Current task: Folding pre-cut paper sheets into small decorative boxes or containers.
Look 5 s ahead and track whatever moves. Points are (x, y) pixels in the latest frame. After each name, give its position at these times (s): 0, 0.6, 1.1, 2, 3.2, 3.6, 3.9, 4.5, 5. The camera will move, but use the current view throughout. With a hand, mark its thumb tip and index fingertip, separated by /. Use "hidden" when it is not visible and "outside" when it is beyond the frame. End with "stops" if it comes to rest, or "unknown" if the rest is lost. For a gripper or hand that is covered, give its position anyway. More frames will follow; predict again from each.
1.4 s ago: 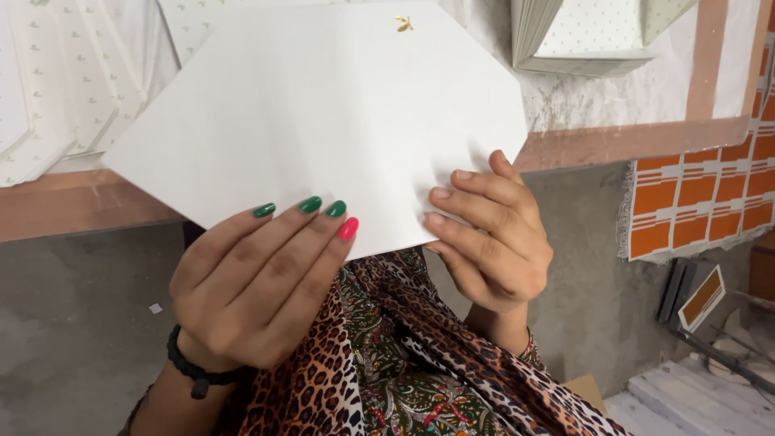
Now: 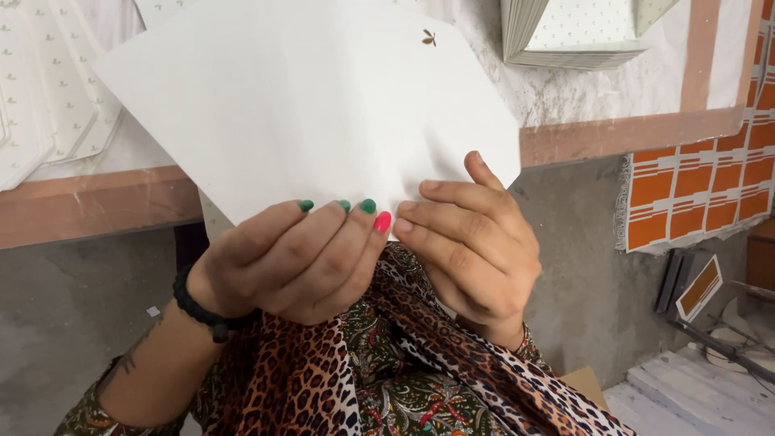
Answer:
white pre-cut paper sheet with patterned inside and gold motif: (321, 115) (325, 109) (314, 125) (318, 160) (286, 131) (285, 133) (285, 119) (307, 93) (322, 98)
left hand: (367, 248)/(367, 228) (342, 230)/(337, 210) (362, 247)/(364, 236) (343, 278)/(336, 283) (309, 206)/(269, 144) (302, 214)/(268, 153) (304, 210)/(274, 152) (195, 190)/(159, 146) (284, 197)/(176, 125)
right hand: (397, 235)/(400, 224) (388, 227)/(391, 215) (396, 227)/(390, 217) (397, 278)/(444, 255) (384, 141)/(423, 134) (397, 80)/(397, 70) (406, 65)/(401, 55) (449, 61)/(445, 58) (423, 144)/(426, 132)

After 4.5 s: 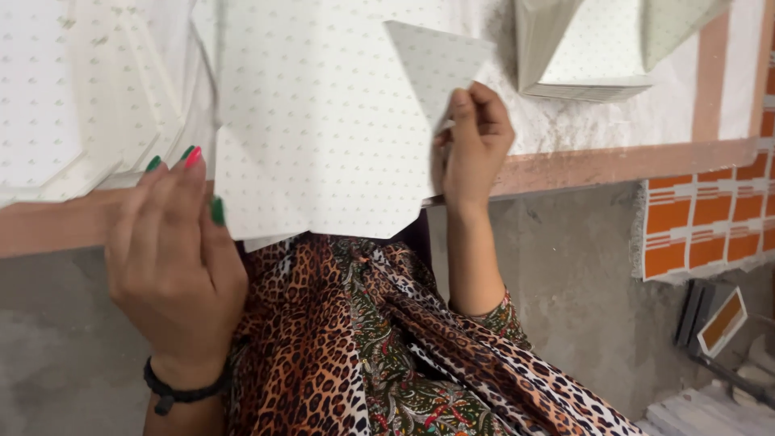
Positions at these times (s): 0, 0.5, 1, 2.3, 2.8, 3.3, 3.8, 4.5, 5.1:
white pre-cut paper sheet with patterned inside and gold motif: (329, 121) (344, 126) (346, 124) (339, 115) (339, 114) (335, 103) (321, 95) (328, 98) (321, 101)
left hand: (233, 208)/(205, 170) (309, 214)/(219, 152) (340, 248)/(326, 172) (310, 203)/(320, 186) (313, 198)/(317, 180) (327, 161)/(296, 129) (320, 155)/(288, 122) (367, 237)/(344, 171) (358, 226)/(343, 160)
right hand: (459, 91)/(455, 88) (435, 166)/(438, 156) (415, 167)/(417, 144) (410, 191)/(383, 176) (394, 189)/(387, 177) (380, 164)/(410, 152) (351, 208)/(368, 150) (376, 184)/(359, 145) (377, 194)/(371, 154)

